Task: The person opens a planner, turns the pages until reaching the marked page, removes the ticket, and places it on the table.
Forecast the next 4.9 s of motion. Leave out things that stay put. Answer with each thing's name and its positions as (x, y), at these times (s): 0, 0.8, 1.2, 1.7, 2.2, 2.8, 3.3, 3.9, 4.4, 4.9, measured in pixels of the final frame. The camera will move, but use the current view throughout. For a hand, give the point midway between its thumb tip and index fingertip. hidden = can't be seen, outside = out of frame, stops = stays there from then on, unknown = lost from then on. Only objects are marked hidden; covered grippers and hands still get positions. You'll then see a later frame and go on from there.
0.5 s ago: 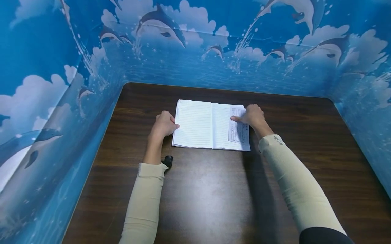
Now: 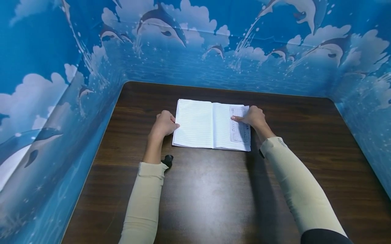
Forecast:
white printed paper ticket: (239, 126) (237, 126) (238, 125) (251, 116) (268, 122) (272, 128) stops
right hand: (236, 117) (241, 118) (242, 116) (256, 107) (272, 113) (273, 117) (270, 116) (242, 120) stops

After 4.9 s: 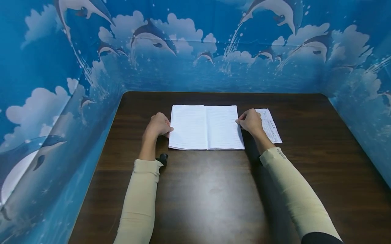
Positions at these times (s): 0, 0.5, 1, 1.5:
left hand: (166, 130) (169, 118) (193, 105) (221, 116)
right hand: (233, 121) (230, 121) (222, 120) (226, 114)

